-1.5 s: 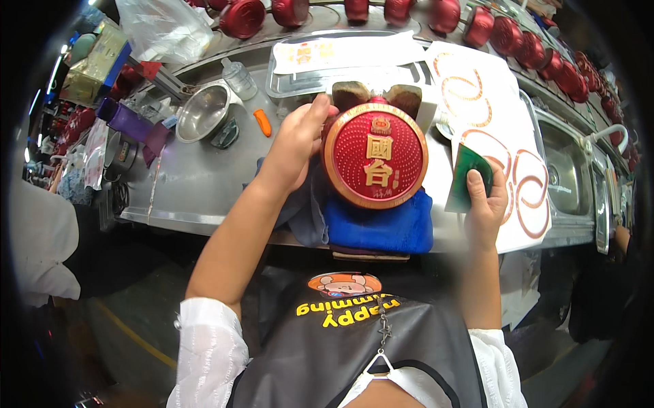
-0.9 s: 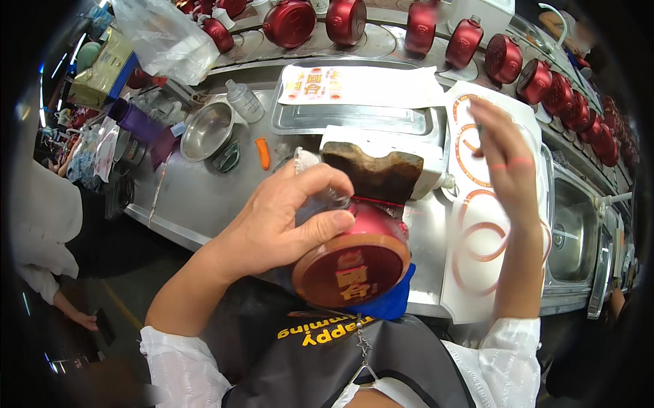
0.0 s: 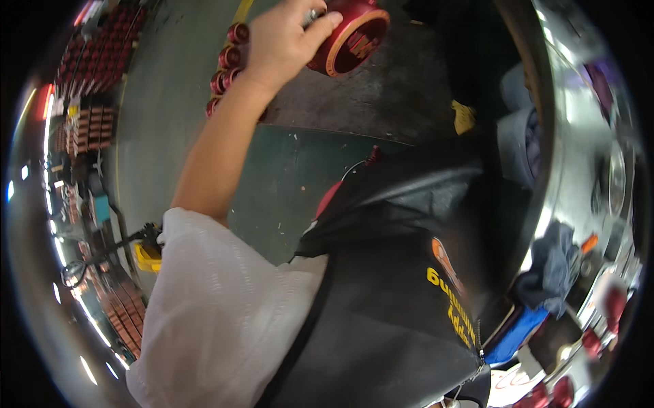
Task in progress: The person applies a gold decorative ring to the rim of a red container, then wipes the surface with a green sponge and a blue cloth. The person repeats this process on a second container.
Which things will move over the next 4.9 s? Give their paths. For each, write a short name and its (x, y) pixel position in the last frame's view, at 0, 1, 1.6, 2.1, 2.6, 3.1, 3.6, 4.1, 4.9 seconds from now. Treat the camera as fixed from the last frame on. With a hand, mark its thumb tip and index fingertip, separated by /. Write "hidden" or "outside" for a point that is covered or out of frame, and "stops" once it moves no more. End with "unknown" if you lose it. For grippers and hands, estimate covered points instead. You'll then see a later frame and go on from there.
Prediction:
round red bottle with gold rim: (349, 37) (269, 106) (270, 110) (270, 110) (270, 110) (270, 110) (270, 110) (270, 110) hidden
round red bottle: hidden hidden outside (529, 357) (533, 349) (533, 345) (535, 346) (525, 347) (534, 344)
left hand: (334, 22)/(319, 13) (270, 109)/(264, 109) (383, 91)/(383, 76) (552, 367)/(552, 352) (556, 347)/(553, 334) (554, 338)/(549, 325) (556, 339)/(550, 324) (548, 346)/(546, 333) (550, 337)/(555, 319)
right hand: (584, 306)/(582, 310) (612, 329)/(610, 332) unknown

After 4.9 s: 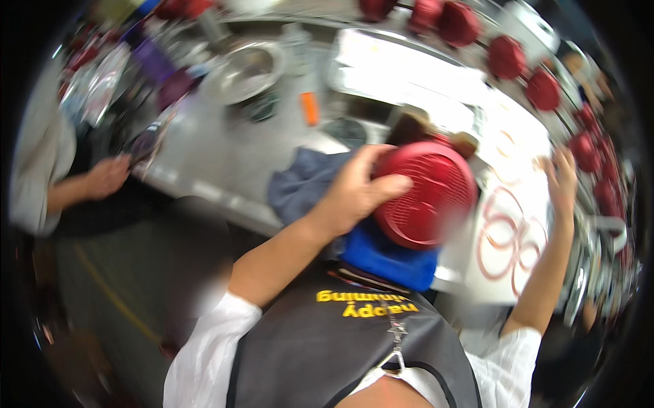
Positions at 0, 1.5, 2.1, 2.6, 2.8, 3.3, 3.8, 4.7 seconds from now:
flat green scraper: hidden (460, 171) (460, 172) (471, 198) (475, 208) hidden hidden hidden
left hand: (405, 180)/(400, 151) (412, 219)/(382, 139) (414, 219)/(388, 140) (416, 216)/(384, 143) (410, 211)/(382, 144) (410, 212)/(383, 143) (412, 212)/(381, 145) (431, 169)/(405, 134)
right hand: (549, 161)/(554, 156) (438, 166)/(456, 164) (434, 168)/(458, 165) (458, 155)/(463, 151) (450, 198)/(476, 165) (428, 218)/(471, 174) (421, 223)/(472, 174) (418, 226)/(470, 175)

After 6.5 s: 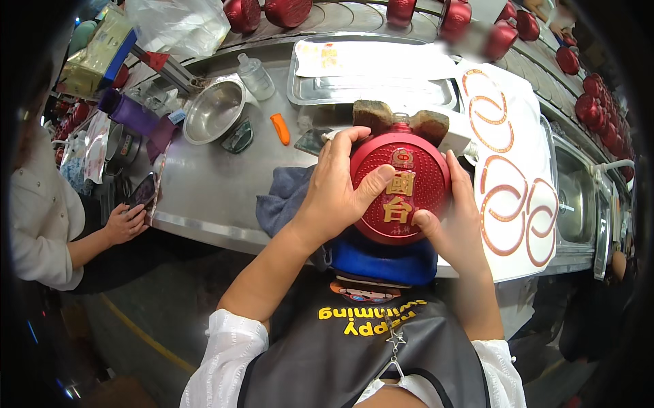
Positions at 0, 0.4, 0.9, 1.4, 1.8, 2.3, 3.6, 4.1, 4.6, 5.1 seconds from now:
flat green scraper: hidden hidden hidden (486, 171) (455, 146) (419, 181) (456, 211) (455, 209) (458, 213) (420, 193)
left hand: (392, 167)/(363, 131) (389, 192)/(353, 137) (391, 200)/(350, 139) (392, 207)/(349, 138) (406, 239)/(400, 163) (402, 271)/(407, 223) (400, 270)/(416, 221) (382, 255)/(385, 203) (394, 237)/(408, 193) (376, 244)/(333, 173)
right hand: (409, 213)/(449, 155) (408, 215)/(449, 153) (406, 217)/(449, 151) (454, 180)/(467, 146) (448, 147)/(453, 128) (420, 177)/(417, 165) (453, 205)/(454, 204) (452, 206)/(453, 204) (447, 215)/(454, 206) (410, 196)/(407, 187)

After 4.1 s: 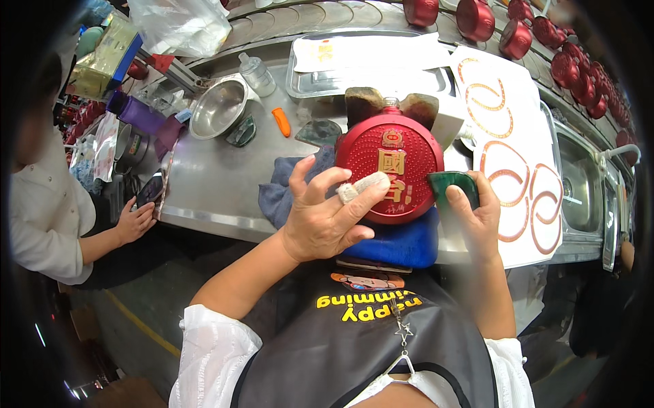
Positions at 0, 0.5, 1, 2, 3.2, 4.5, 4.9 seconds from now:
flat green scraper: (453, 192) (455, 195) (411, 170) (489, 200) (486, 207) (493, 191) hidden
grey-blue cloth: (286, 188) (286, 188) (286, 188) (394, 133) (335, 164) (318, 136) (293, 155)
left hand: (379, 236)/(381, 186) (389, 217)/(402, 175) (375, 228)/(329, 159) (397, 158)/(409, 134) (379, 225)/(402, 208) (336, 183)/(334, 158) (309, 192)/(303, 172)
right hand: (449, 188)/(451, 188) (444, 197)/(451, 188) (402, 175)/(398, 164) (489, 194)/(491, 188) (485, 199)/(486, 193) (492, 184)/(499, 163) (533, 132)/(522, 119)

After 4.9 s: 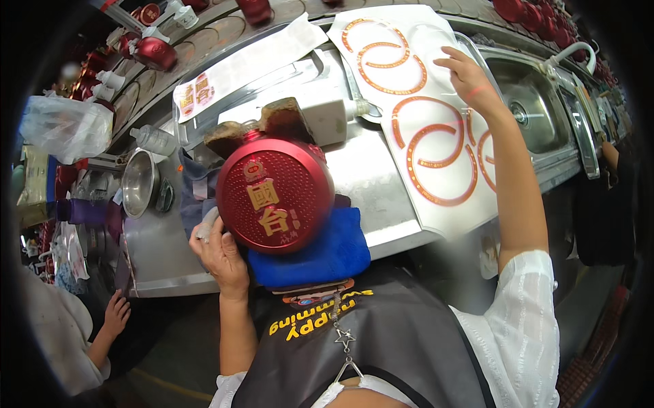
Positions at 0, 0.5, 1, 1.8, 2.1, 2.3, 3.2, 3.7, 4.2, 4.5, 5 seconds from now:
flat green scraper: hidden hidden hidden hidden hidden hidden (389, 169) (326, 147) (342, 171) (342, 163) hidden
gold ring decal: (375, 44) (403, 50) (440, 59) hidden hidden hidden (414, 157) (369, 187) (366, 185) (358, 165) (336, 130)
left hand: (229, 235)/(222, 215) (229, 238)/(227, 220) (225, 238)/(224, 222) (249, 215)/(239, 204) (252, 213)/(241, 202) (252, 213)/(239, 201) (338, 281)/(327, 218) (290, 237)/(294, 206) (300, 274)/(289, 261) (265, 250)/(256, 239) (250, 161)/(241, 172)
right hand: (455, 69)/(437, 60) (447, 56)/(433, 47) (520, 86)/(518, 86) (450, 45)/(450, 40) (451, 45)/(454, 43) (453, 41)/(456, 41) (373, 232)/(364, 231) (332, 207)/(312, 211) (340, 226)/(339, 219) (342, 209)/(347, 209) (294, 144)/(313, 139)

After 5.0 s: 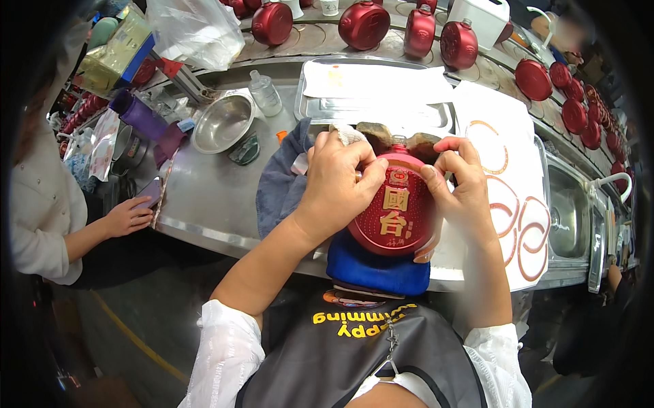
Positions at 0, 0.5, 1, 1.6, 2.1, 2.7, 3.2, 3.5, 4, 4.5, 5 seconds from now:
left hand: (383, 166)/(368, 170) (380, 162)/(366, 164) (382, 161)/(368, 163) (383, 160)/(369, 164) (384, 158)/(369, 162) (384, 159)/(371, 163) (383, 160)/(370, 164) (384, 161)/(370, 163) (377, 161)/(360, 169) (376, 160)/(359, 170) (364, 171)/(361, 185)
right hand: (421, 172)/(435, 175) (424, 166)/(435, 170) (428, 173)/(420, 158) (430, 179)/(413, 160) (426, 170)/(430, 166) (429, 167)/(437, 171) (430, 168)/(437, 172) (427, 168)/(416, 153) (424, 173)/(408, 160) (421, 175)/(397, 156) (421, 174)/(400, 157)

